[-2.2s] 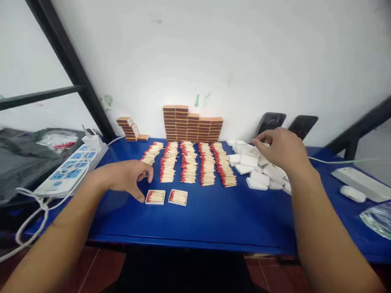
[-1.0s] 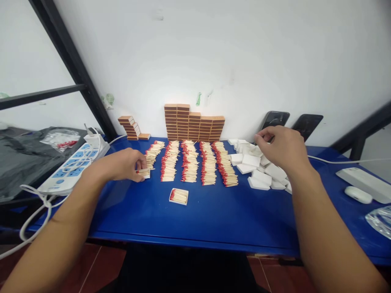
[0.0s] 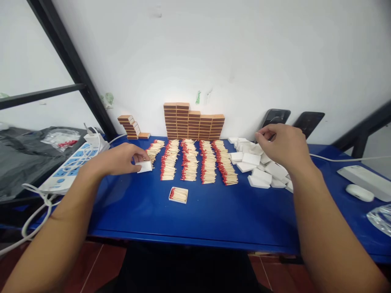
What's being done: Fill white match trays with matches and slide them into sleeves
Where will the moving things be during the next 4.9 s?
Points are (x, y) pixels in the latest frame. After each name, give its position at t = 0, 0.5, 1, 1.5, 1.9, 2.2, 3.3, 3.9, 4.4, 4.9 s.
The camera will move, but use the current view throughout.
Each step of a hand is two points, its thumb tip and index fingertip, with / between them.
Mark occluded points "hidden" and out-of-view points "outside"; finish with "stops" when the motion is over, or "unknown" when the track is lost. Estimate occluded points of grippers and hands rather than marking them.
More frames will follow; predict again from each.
white match tray: (144, 167) (146, 166) (145, 167) (144, 166) (142, 163) (151, 156) (278, 137) hidden hidden hidden
white match tray: (178, 195) (178, 195) (178, 195) (178, 195) (178, 195) (178, 195) (178, 195) (172, 192) (140, 184) (142, 177)
left hand: (143, 168)/(148, 163) (150, 164)/(152, 162) (149, 171)/(149, 162) (143, 171)/(148, 164) (141, 169)/(145, 160) (152, 163)/(154, 154) (189, 206)/(190, 184) (178, 204)/(176, 195) (141, 193)/(142, 185) (144, 180)/(148, 177)
right hand: (258, 137)/(258, 138) (258, 137)/(258, 138) (257, 136)/(256, 139) (256, 138)/(257, 139) (257, 138)/(257, 139) (248, 137)/(247, 139) (270, 137)/(276, 137) (270, 132)/(273, 138) (269, 133)/(271, 139) (268, 135)/(270, 140)

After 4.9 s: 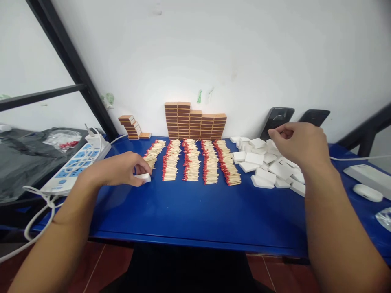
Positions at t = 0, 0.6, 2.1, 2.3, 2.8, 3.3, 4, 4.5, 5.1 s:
white match tray: (143, 177) (142, 175) (147, 154) (148, 142) (133, 129) (136, 128) (133, 128) (131, 127) (134, 129)
red-tipped match: hidden hidden (140, 193) (140, 193) (134, 186) hidden hidden hidden hidden
left hand: (145, 180)/(149, 177) (147, 167)/(149, 155) (149, 159)/(150, 151) (153, 148)/(153, 133) (140, 129)/(132, 127) (143, 134)/(137, 140) (138, 132)/(133, 137) (136, 131)/(131, 133) (139, 132)/(133, 132)
right hand: (271, 134)/(273, 139) (271, 134)/(272, 139) (267, 134)/(268, 137) (233, 141)/(233, 144) (142, 185)/(142, 184) (160, 158)/(161, 159) (156, 159)/(155, 156) (147, 155)/(141, 154) (144, 160)/(144, 160)

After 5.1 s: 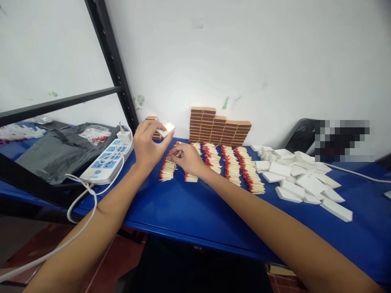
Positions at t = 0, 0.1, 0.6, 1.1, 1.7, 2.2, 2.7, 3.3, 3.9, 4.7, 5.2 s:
white match tray: (166, 129) (166, 128) (199, 153) (308, 140) hidden hidden hidden hidden hidden hidden hidden
pile of white trays: (298, 177) (298, 177) (298, 177) (298, 177) (298, 177) (308, 178) (320, 180) (337, 182) (341, 187) stops
left hand: (170, 132)/(166, 132) (170, 132)/(165, 131) (203, 158)/(199, 149) (193, 150)/(194, 143) (191, 149)/(193, 144) (190, 148)/(192, 144) (190, 148)/(193, 144) (190, 149)/(193, 147) (187, 146)/(188, 143) (165, 126)/(149, 116) (162, 126)/(154, 117)
right hand: (169, 158)/(169, 158) (171, 156)/(170, 157) (199, 156)/(201, 166) (307, 140)/(327, 155) (312, 140)/(303, 138) (260, 158)/(260, 159) unknown

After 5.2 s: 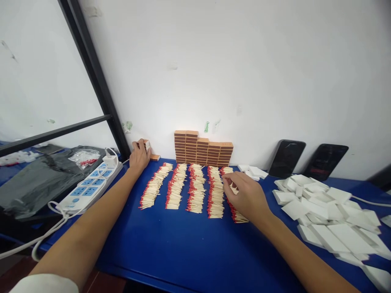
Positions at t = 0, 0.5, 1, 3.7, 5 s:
small stack of orange matchboxes: (145, 146) (145, 145) (134, 167) (123, 196) (123, 196)
orange matchbox: (155, 158) (155, 158) (155, 158) (155, 158) (192, 232)
left hand: (151, 149)/(144, 141) (149, 148)/(144, 140) (141, 170)/(131, 159) (157, 156)/(150, 153) (192, 253)/(197, 207)

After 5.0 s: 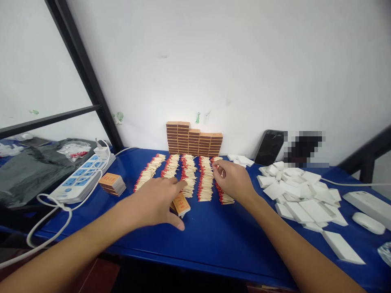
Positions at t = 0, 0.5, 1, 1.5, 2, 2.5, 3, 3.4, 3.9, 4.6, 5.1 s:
orange matchbox: (182, 212) (178, 204) stops
orange matchbox sleeve: (181, 203) (180, 198) (187, 172) (193, 170) (198, 167) (238, 171) (232, 180) stops
white match tray: hidden hidden hidden (186, 175) (188, 171) (193, 176) (185, 165) (189, 173) (199, 215) stops
orange matchbox sleeve: (181, 208) (179, 204) (179, 204) (179, 204) (179, 204) (179, 204) (179, 204) (206, 181) (207, 171) (198, 174) (196, 174)
left hand: (182, 230)/(187, 191) (175, 209)/(186, 198) (191, 179)/(194, 169) (193, 179)/(194, 168) (192, 179)/(190, 165) (195, 184)/(193, 172) (187, 171)/(185, 161) (190, 179)/(188, 169) (200, 194)/(197, 180) (194, 183)/(193, 172) (195, 182)/(195, 170)
right hand: (216, 168)/(214, 170) (215, 169)/(213, 173) (195, 173)/(199, 171) (198, 173)/(201, 173) (204, 168)/(207, 174) (243, 170)/(241, 168) (190, 198)/(194, 189) (206, 188)/(206, 180) (207, 178)/(206, 167) (201, 182)/(210, 169) (197, 182)/(202, 181)

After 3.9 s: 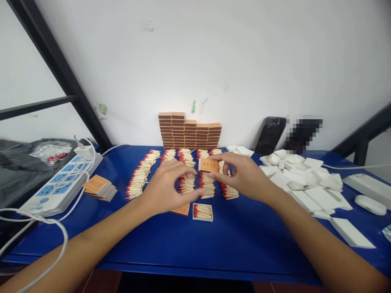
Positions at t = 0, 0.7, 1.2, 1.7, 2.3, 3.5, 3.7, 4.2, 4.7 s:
orange matchbox sleeve: (241, 173) (241, 173) (241, 173) (241, 173) (241, 173) (253, 177) (251, 177) (218, 128) (187, 117)
orange matchbox sleeve: (209, 165) (199, 170) (197, 170) (227, 153) (242, 171) (253, 171) (251, 173) (220, 128) (192, 115)
white match tray: hidden hidden (185, 174) (191, 171) (205, 196) (205, 212) stops
left hand: (203, 192)/(198, 177) (195, 180)/(193, 167) (196, 178)/(196, 165) (198, 181)/(191, 164) (214, 211)/(209, 190) (209, 238)/(209, 197) (194, 228)/(188, 191) (188, 198)/(170, 184) (188, 189)/(169, 182)
right hand: (209, 173)/(207, 161) (204, 178)/(212, 163) (199, 179)/(204, 177) (227, 149)/(227, 143) (239, 175)/(248, 170) (253, 182)/(258, 175) (252, 184)/(260, 179) (218, 139)/(222, 132) (192, 126)/(195, 114)

